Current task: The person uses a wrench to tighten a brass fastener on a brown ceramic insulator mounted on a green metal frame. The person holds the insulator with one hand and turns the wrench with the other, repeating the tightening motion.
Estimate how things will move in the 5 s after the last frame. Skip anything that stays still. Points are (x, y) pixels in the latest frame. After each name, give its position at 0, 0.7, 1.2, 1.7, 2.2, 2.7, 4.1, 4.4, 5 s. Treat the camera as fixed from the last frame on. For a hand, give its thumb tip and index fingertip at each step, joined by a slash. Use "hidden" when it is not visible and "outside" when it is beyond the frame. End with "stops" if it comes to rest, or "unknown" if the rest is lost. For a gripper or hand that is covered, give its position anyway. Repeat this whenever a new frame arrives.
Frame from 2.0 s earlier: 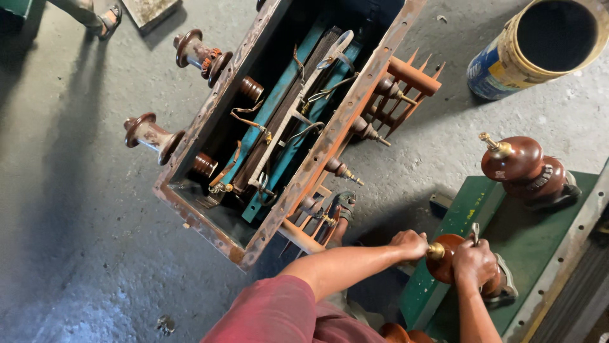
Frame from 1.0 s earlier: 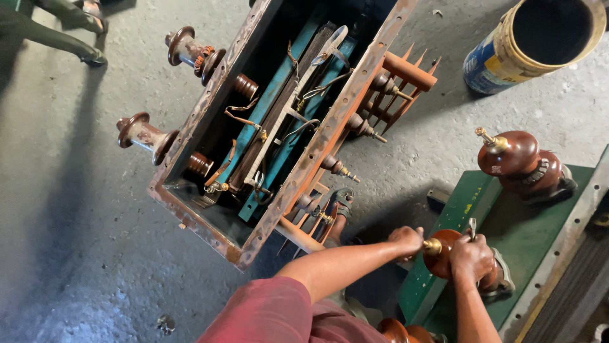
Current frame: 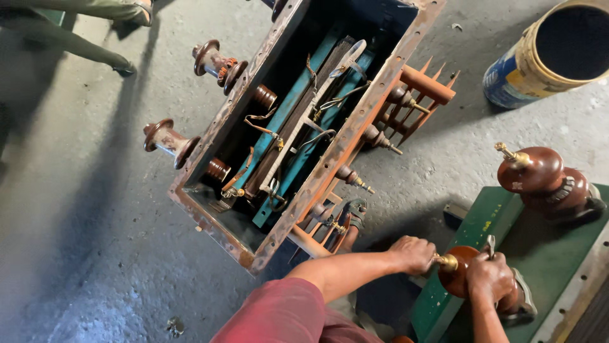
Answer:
left hand: (440, 257)/(429, 254) (440, 257)/(431, 251) (442, 248)/(429, 246) (444, 242)/(431, 246) (440, 239)/(432, 248) (444, 243)/(433, 243) (443, 248)/(437, 247) stops

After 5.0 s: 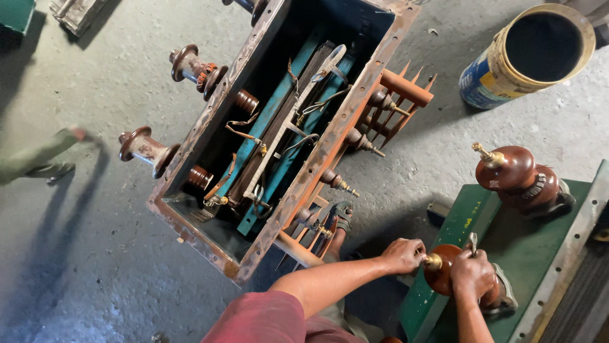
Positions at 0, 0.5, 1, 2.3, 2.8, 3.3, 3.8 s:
left hand: (427, 254)/(422, 252) (425, 251)/(426, 256) (427, 256)/(419, 253) (434, 248)/(430, 257) (431, 252)/(428, 258) (432, 242)/(430, 255) (433, 250)/(426, 257)

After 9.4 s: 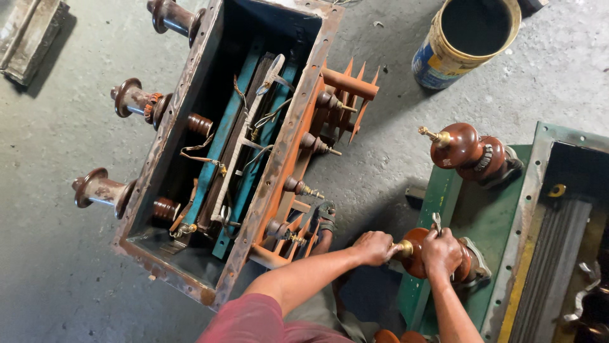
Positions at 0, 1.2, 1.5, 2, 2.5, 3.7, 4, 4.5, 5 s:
steel open-ended wrench: (438, 225) (437, 226) (438, 224) (456, 254) (420, 284) (428, 248) (366, 240) (402, 290) (360, 258)
small brass nut: (397, 248) (398, 247) (397, 247) (400, 259) (399, 262) (396, 260) (399, 261) (396, 260) (394, 259)
left hand: (403, 247)/(390, 247) (401, 239)/(389, 249) (398, 231)/(393, 253) (391, 249)/(393, 255) (391, 251)/(398, 252) (385, 251)/(392, 253) (357, 247)/(362, 248) (345, 250)/(348, 256) (331, 237)/(333, 247)
right hand: (434, 227)/(439, 236) (435, 228)/(439, 237) (437, 226)/(438, 234) (451, 247)/(456, 253) (430, 286)/(423, 282) (408, 229)/(417, 230) (347, 225)/(355, 219) (385, 287)/(391, 283) (342, 255)/(346, 252)

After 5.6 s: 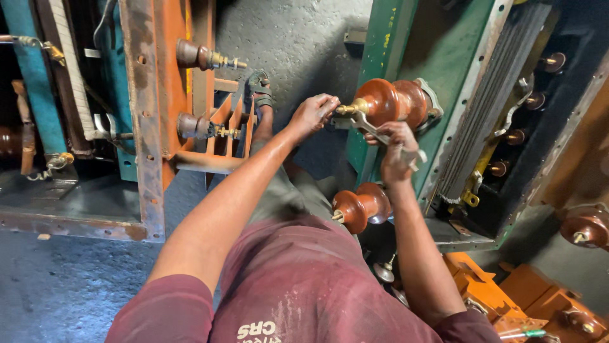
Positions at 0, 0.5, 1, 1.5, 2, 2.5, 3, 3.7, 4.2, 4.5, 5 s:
steel open-ended wrench: (384, 138) (358, 146) (372, 84) (312, 104) (379, 99) (315, 115) (373, 85) (319, 158) (386, 134) (368, 148) (351, 149)
left hand: (340, 97)/(341, 107) (342, 103)/(350, 101) (336, 97)/(345, 101) (271, 105)/(289, 115) (314, 90)/(326, 107) (238, 94)/(264, 100) (315, 82)/(332, 101) (278, 102)/(290, 112) (338, 103)/(346, 103) stops
right hand: (400, 137)/(382, 131) (359, 153)/(352, 134) (357, 58)/(384, 50) (294, 100)/(299, 94) (363, 79)/(380, 67) (289, 111)/(295, 107) (364, 45)/(386, 36) (300, 158)/(301, 153) (403, 136)/(385, 134) (378, 151)/(368, 146) (351, 159)/(350, 145)

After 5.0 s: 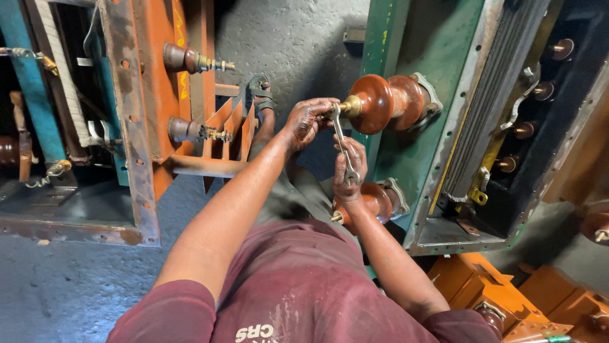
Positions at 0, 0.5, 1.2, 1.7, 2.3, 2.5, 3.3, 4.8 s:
steel open-ended wrench: (343, 145) (351, 72) (337, 164) (374, 131) (346, 149) (341, 149) (349, 69) (301, 106)
left hand: (329, 102)/(338, 99) (328, 96)/(336, 98) (295, 121)/(305, 133) (328, 101)/(337, 102) (328, 102)/(336, 101) (327, 103)/(335, 102) (326, 102)/(333, 103) (268, 103)/(289, 115)
right hand: (342, 156)/(341, 141) (343, 24)/(376, 8) (316, 179)/(310, 168) (392, 136)/(372, 127) (343, 163)/(342, 148) (335, 161)/(338, 148) (337, 30)/(362, 14) (276, 92)/(275, 76)

